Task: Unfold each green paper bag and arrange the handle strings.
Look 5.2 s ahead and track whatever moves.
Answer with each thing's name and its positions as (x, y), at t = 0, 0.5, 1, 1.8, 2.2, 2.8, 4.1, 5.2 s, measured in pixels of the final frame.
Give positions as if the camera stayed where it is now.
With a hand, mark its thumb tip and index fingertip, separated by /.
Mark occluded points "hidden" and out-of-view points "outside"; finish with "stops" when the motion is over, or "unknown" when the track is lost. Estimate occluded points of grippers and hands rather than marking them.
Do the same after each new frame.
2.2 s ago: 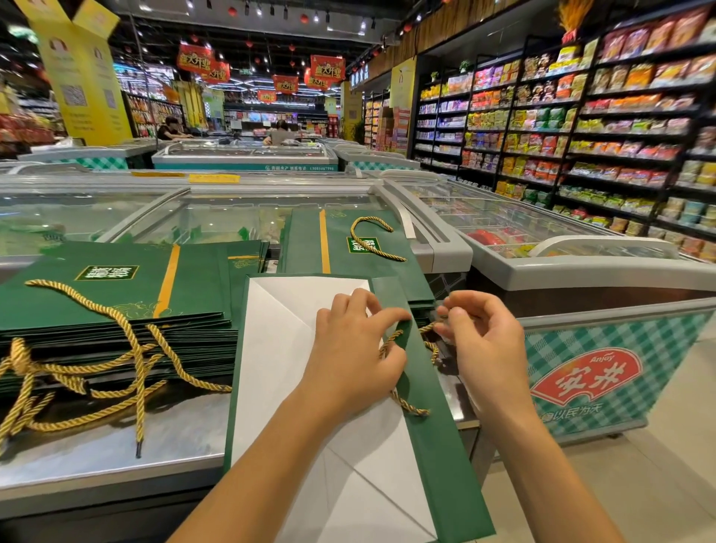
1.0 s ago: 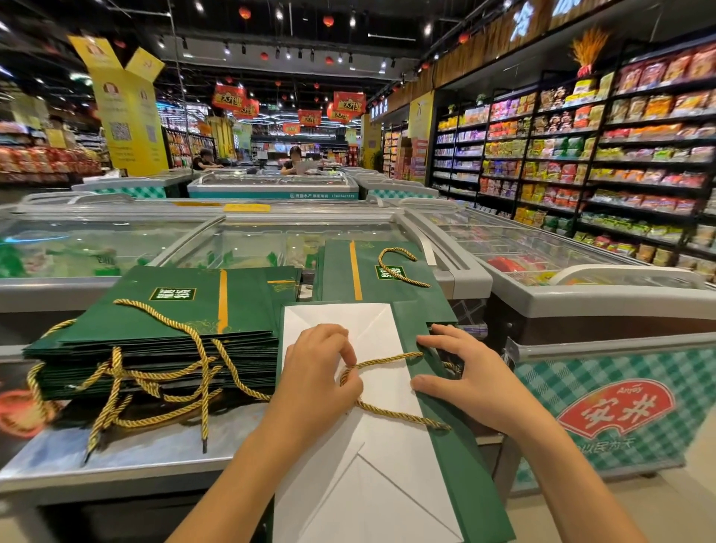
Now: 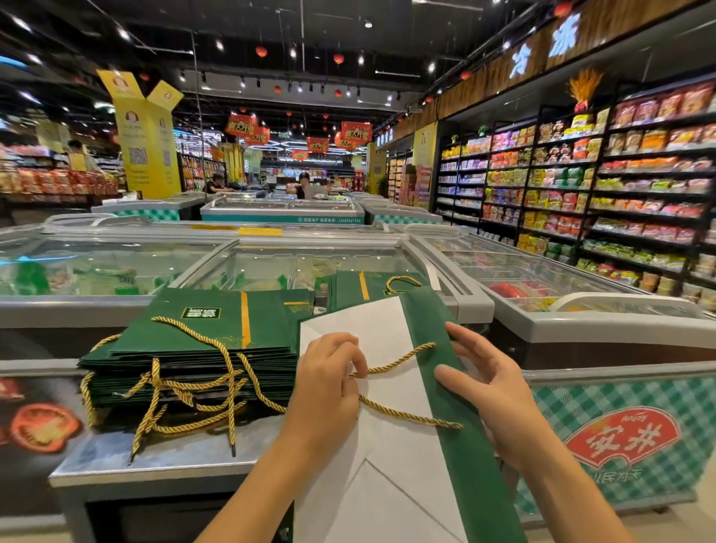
green paper bag with gold rope handles: (392, 420) (402, 346) (365, 362) (387, 273) (382, 282) (380, 298) (386, 296) (386, 296)
green paper bag with gold rope handles: (204, 320) (204, 320) (204, 320) (204, 320) (204, 320) (204, 320) (215, 321) (272, 275)
left hand: (337, 376)/(363, 371) (362, 275)/(416, 288) (324, 356)/(333, 344) (356, 286)/(347, 264) (354, 296)/(347, 284) (369, 299)/(364, 287) (170, 322)/(150, 328) (213, 303)/(211, 290)
right hand: (438, 367)/(444, 322) (376, 265)/(385, 229) (398, 338)/(400, 311) (412, 287)/(434, 274) (416, 292)/(430, 290) (377, 301)/(388, 287) (242, 328)/(285, 341) (284, 307)/(287, 289)

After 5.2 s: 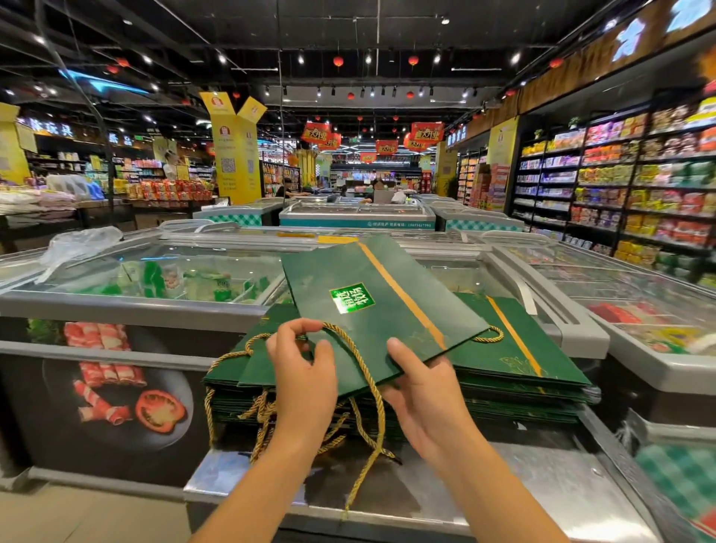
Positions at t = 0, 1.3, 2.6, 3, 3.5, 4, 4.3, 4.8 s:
green paper bag with gold rope handles: (375, 308) (427, 330) (485, 466) (487, 491) (484, 490) (491, 494) (489, 491) (488, 501)
left hand: (322, 338)/(322, 326) (400, 385)/(393, 359) (499, 486)/(486, 424) (510, 512)/(497, 475) (502, 484)/(498, 492) (481, 458)/(484, 467) (489, 488)/(493, 487) (568, 508)/(569, 470)
right hand: (391, 346)/(393, 326) (465, 356)/(461, 334) (584, 410)/(576, 439) (513, 410)/(510, 397) (511, 411)/(503, 406) (488, 485)/(480, 447) (542, 473)/(529, 457) (556, 488)/(569, 461)

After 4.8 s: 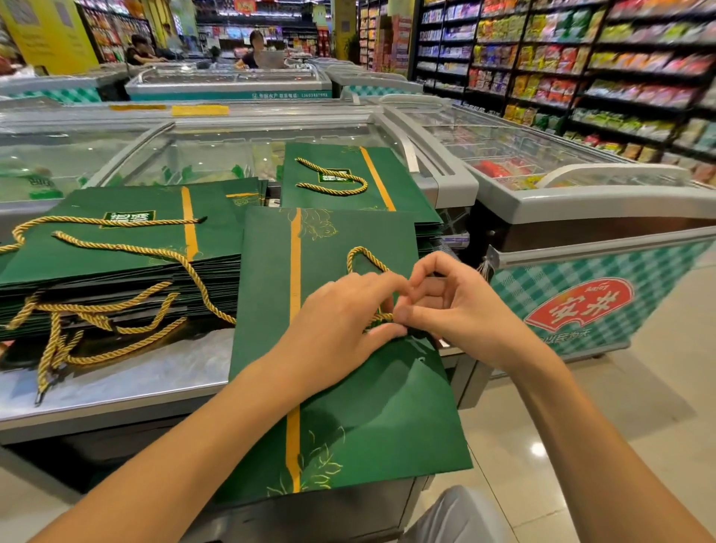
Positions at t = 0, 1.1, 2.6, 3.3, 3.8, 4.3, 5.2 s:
green paper bag with gold rope handles: (341, 341) (340, 344) (342, 343) (332, 343) (319, 344) (326, 352) (319, 350)
left hand: (407, 328)/(410, 295) (409, 346)/(411, 340) (413, 360)/(409, 358) (402, 351)/(400, 344) (394, 360)/(392, 350) (385, 364)/(410, 321) (390, 374)/(389, 345)
right hand: (398, 314)/(412, 288) (449, 380)/(441, 354) (441, 366)/(432, 334) (428, 356)/(421, 322) (410, 363)/(402, 319) (404, 368)/(387, 324) (440, 341)/(431, 342)

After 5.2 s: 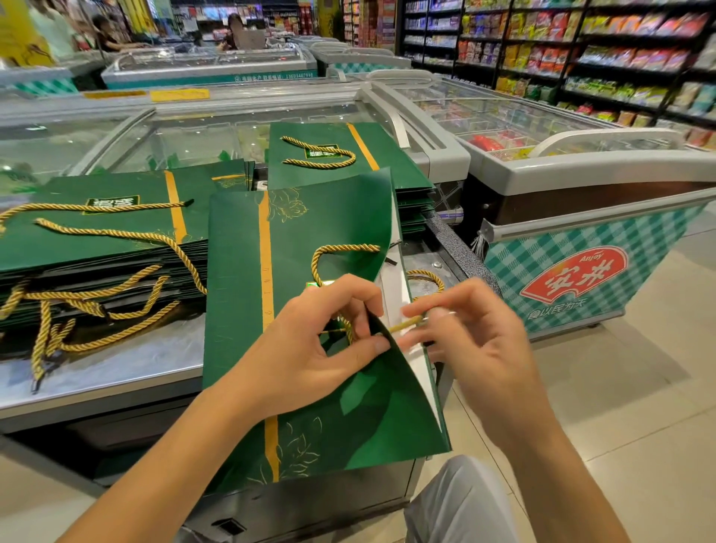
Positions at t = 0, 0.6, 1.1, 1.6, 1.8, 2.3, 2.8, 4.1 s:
green paper bag with gold rope handles: (313, 322) (300, 322) (293, 326) (290, 325) (289, 325) (290, 324) (289, 322) (243, 215)
left hand: (386, 342)/(383, 313) (366, 319)/(374, 306) (319, 328)/(320, 319) (285, 308)/(278, 312) (280, 307)/(273, 297) (253, 291)/(231, 270) (247, 296)/(249, 266) (144, 147)/(248, 171)
right hand: (434, 307)/(425, 308) (377, 330)/(362, 250) (376, 353)/(356, 254) (372, 355)/(352, 258) (373, 356)/(351, 260) (372, 355)/(350, 258) (368, 345)/(360, 252) (202, 200)/(178, 111)

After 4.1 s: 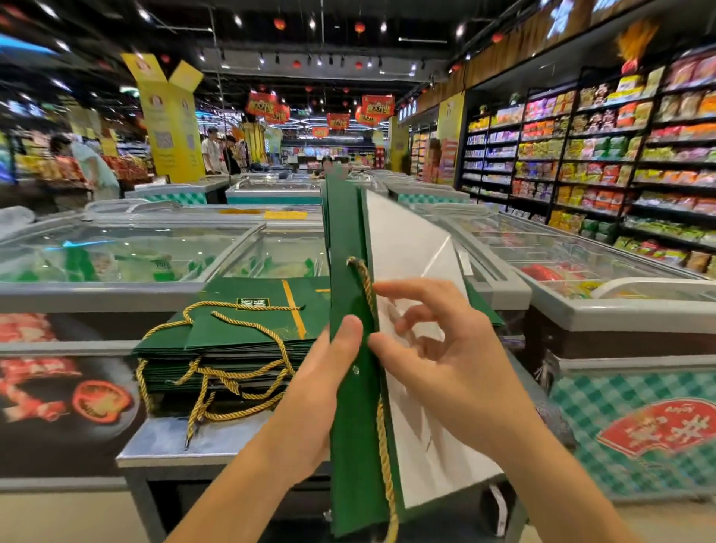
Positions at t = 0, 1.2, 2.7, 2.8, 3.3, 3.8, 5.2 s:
green paper bag with gold rope handles: (397, 353) (403, 387) (416, 399) stops
left hand: (373, 321)/(391, 318) (336, 366)/(357, 366) (325, 421)/(343, 392) (328, 427)/(342, 381) (332, 433)/(340, 390) (342, 424)/(346, 397) (347, 417)/(351, 420)
right hand: (373, 339)/(373, 292) (339, 507)/(342, 501) (368, 404)/(364, 404) (372, 401)/(367, 404) (376, 402)/(371, 402) (373, 411)/(368, 411) (367, 423)/(345, 417)

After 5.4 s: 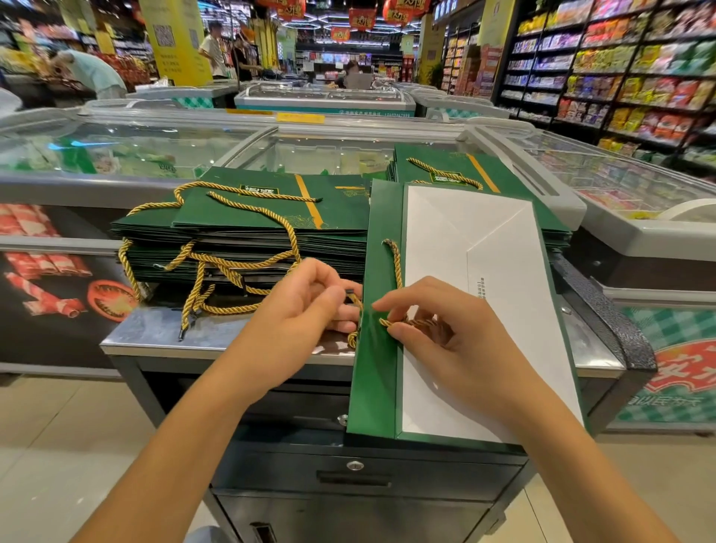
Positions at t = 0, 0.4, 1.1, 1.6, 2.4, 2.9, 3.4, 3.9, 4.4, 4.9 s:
green paper bag with gold rope handles: (459, 305) (456, 308) (448, 310) (450, 310) (444, 310) (438, 311) (454, 304) (485, 327) (493, 257) (484, 170)
left hand: (338, 287)/(340, 298) (364, 303)/(352, 275) (355, 303)/(358, 296) (355, 302)/(359, 292) (346, 296)/(351, 287) (340, 289)/(348, 277) (408, 201)/(459, 194) (432, 258)/(457, 232) (406, 232)/(405, 209) (445, 162)/(434, 147)
right hand: (396, 328)/(378, 311) (417, 304)/(411, 273) (431, 293)/(440, 292) (463, 270)/(475, 287) (479, 271)/(495, 285) (470, 266)/(495, 280) (519, 192)/(446, 219) (539, 268)/(506, 275) (590, 217)/(545, 234) (541, 177)/(546, 160)

